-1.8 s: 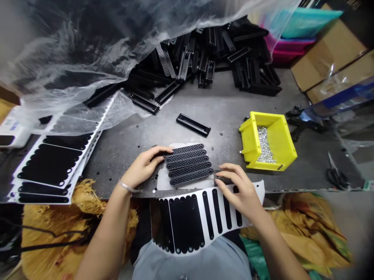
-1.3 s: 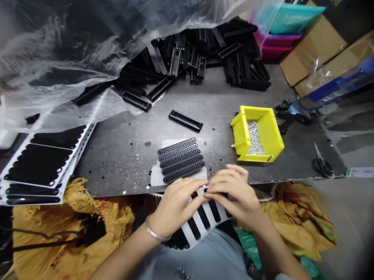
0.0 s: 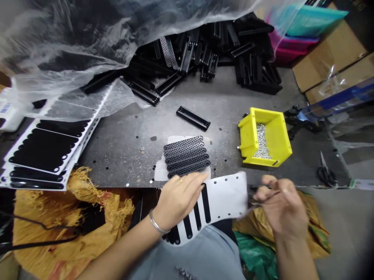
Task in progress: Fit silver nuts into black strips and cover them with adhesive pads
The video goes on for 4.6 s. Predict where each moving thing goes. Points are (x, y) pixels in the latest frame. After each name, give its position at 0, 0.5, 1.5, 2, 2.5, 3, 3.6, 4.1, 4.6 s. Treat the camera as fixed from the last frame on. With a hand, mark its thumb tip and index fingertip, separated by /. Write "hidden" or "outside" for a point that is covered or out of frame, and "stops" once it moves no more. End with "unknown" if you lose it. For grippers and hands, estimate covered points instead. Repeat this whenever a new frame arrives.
white backing sheet of black pads: (202, 206) (189, 208) (189, 208) (197, 208) (188, 205) (188, 205) (188, 205) (197, 220) (194, 220)
black adhesive pad: (257, 198) (187, 172) stops
black adhesive pad: (206, 204) (206, 204) (206, 204) (206, 204) (187, 164) (184, 167) (187, 165) stops
left hand: (199, 186)/(207, 170) (177, 176)/(168, 141) (166, 171)/(163, 177) (194, 197)/(201, 193) (162, 170)/(165, 169) (166, 166)/(165, 170) (161, 174)/(162, 175) (191, 207)/(193, 205) (193, 204)/(195, 210)
right hand: (279, 188)/(270, 191) (182, 178)/(178, 176) (205, 171)/(199, 169) (204, 190)/(201, 183) (181, 169)/(174, 163) (181, 170)/(178, 165) (221, 165)/(216, 159) (205, 209)/(197, 201) (209, 210)/(203, 201)

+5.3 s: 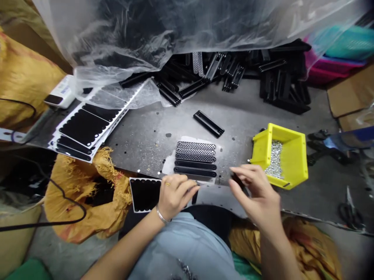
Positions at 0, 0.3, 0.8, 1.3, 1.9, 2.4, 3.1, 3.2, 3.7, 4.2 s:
white backing sheet of black pads: (196, 195) (192, 196) (192, 196) (192, 196) (193, 198) (187, 191) (187, 191) (187, 191) (193, 196) (186, 193)
black adhesive pad: (240, 184) (193, 159) stops
black adhesive pad: (184, 214) (184, 214) (184, 214) (184, 214) (204, 213) (193, 155) (196, 153) stops
black adhesive pad: hidden hidden hidden hidden hidden hidden hidden (182, 189) (184, 200) (198, 141)
left hand: (194, 184)/(193, 182) (170, 155)/(174, 157) (176, 155)/(173, 160) (172, 159)/(171, 162) (187, 186)/(190, 189) (172, 146)/(175, 149) (177, 147)/(175, 152) (176, 148)/(173, 152) (179, 184)/(183, 189) (171, 149)/(175, 145)
right hand: (233, 182)/(234, 170) (183, 162)/(181, 161) (194, 162)/(192, 157) (219, 165)/(215, 160) (213, 213)/(211, 211) (182, 152)/(180, 154) (207, 152)/(204, 151) (210, 153)/(206, 150) (188, 198)/(184, 188) (195, 149)/(187, 139)

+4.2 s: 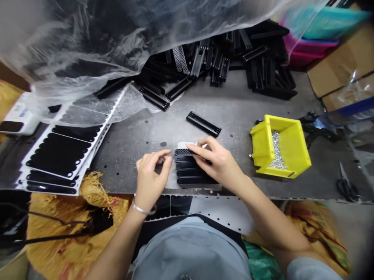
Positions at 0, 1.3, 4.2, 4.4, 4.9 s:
left hand: (170, 161)/(173, 156) (176, 151)/(175, 157) (107, 224)/(99, 225) (112, 218)/(103, 216) (155, 157)/(164, 150)
right hand: (196, 157)/(186, 148) (208, 151)/(203, 150) (144, 98)/(134, 67) (159, 112)/(146, 84) (191, 170)/(176, 151)

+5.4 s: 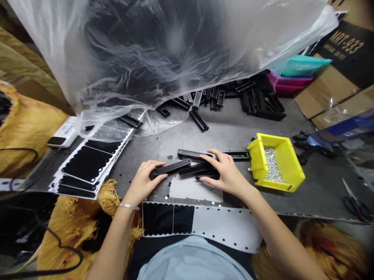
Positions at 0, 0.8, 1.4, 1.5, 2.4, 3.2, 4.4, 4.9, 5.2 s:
black lattice strip: (235, 156) (235, 156) (235, 156) (235, 156) (235, 156) (196, 156) (202, 152) (196, 161) (197, 163)
black lattice strip: (195, 155) (195, 154) (195, 154) (195, 154) (195, 162) (197, 168) (192, 167) (196, 169) (197, 170)
black lattice strip: (171, 167) (181, 164) (181, 164) (181, 164) (195, 170) (198, 174) (193, 174) (196, 176) (197, 176)
black lattice strip: (196, 169) (198, 171) (192, 171) (193, 171) (197, 177) (199, 181) stops
black lattice strip: (210, 177) (215, 182) (220, 194) (210, 191) (202, 185) (201, 188) stops
left hand: (166, 173)/(166, 165) (183, 180)/(185, 175) (178, 184)/(187, 182) (178, 184)/(188, 182) (194, 189)/(186, 157) (194, 192)/(181, 154) (187, 192)/(175, 168) (193, 194)/(179, 155) (195, 194)/(183, 156)
right hand: (202, 177)/(200, 156) (207, 184)/(209, 164) (230, 202)/(222, 196) (222, 196)/(214, 191) (200, 163)/(190, 159) (196, 158)/(192, 155) (210, 156)/(207, 153) (211, 162)/(202, 155) (218, 162)/(209, 153)

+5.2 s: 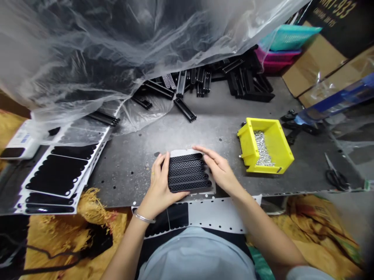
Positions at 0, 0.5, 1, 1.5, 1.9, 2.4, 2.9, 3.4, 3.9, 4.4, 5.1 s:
pinch of silver nuts: hidden hidden (262, 150) (192, 164) (193, 167) stops
left hand: (187, 191)/(170, 153) (187, 192)/(173, 154) (194, 192)/(180, 152) (193, 188)/(185, 153) (180, 170)/(189, 160) (187, 165)/(190, 165) (165, 166)/(168, 164) (165, 174)/(171, 165) (164, 174)/(171, 164) (169, 171)/(175, 165) (167, 172)/(173, 169)
right hand: (208, 156)/(198, 147) (255, 144)/(248, 140) (256, 149)/(254, 150) (195, 165)/(186, 166) (205, 173)/(196, 169) (201, 166)/(201, 166) (203, 165)/(200, 156) (208, 174)/(201, 155) (204, 174)/(199, 155) (202, 164)/(193, 160) (207, 169)/(202, 165)

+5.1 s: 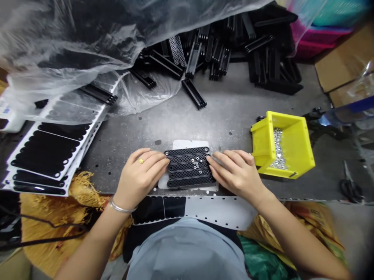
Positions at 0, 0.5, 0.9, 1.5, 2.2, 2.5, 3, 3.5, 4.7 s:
black lattice strip: (191, 182) (191, 182) (191, 182) (191, 182) (191, 182) (191, 182) (185, 189) (189, 184) (189, 182)
left hand: (167, 164)/(174, 162) (164, 171)/(171, 164) (162, 171)/(171, 162) (158, 172)/(170, 162) (166, 176)/(172, 163) (157, 173)/(169, 162) (157, 177)/(171, 165) (181, 186)/(174, 163) (168, 171)/(174, 170)
right hand: (212, 165)/(206, 160) (205, 161)/(199, 158) (219, 165)/(215, 162) (217, 174)/(213, 166) (219, 181)/(214, 173) (212, 184)/(211, 168) (197, 190)/(198, 184) (198, 167)/(199, 166) (217, 187)/(210, 179)

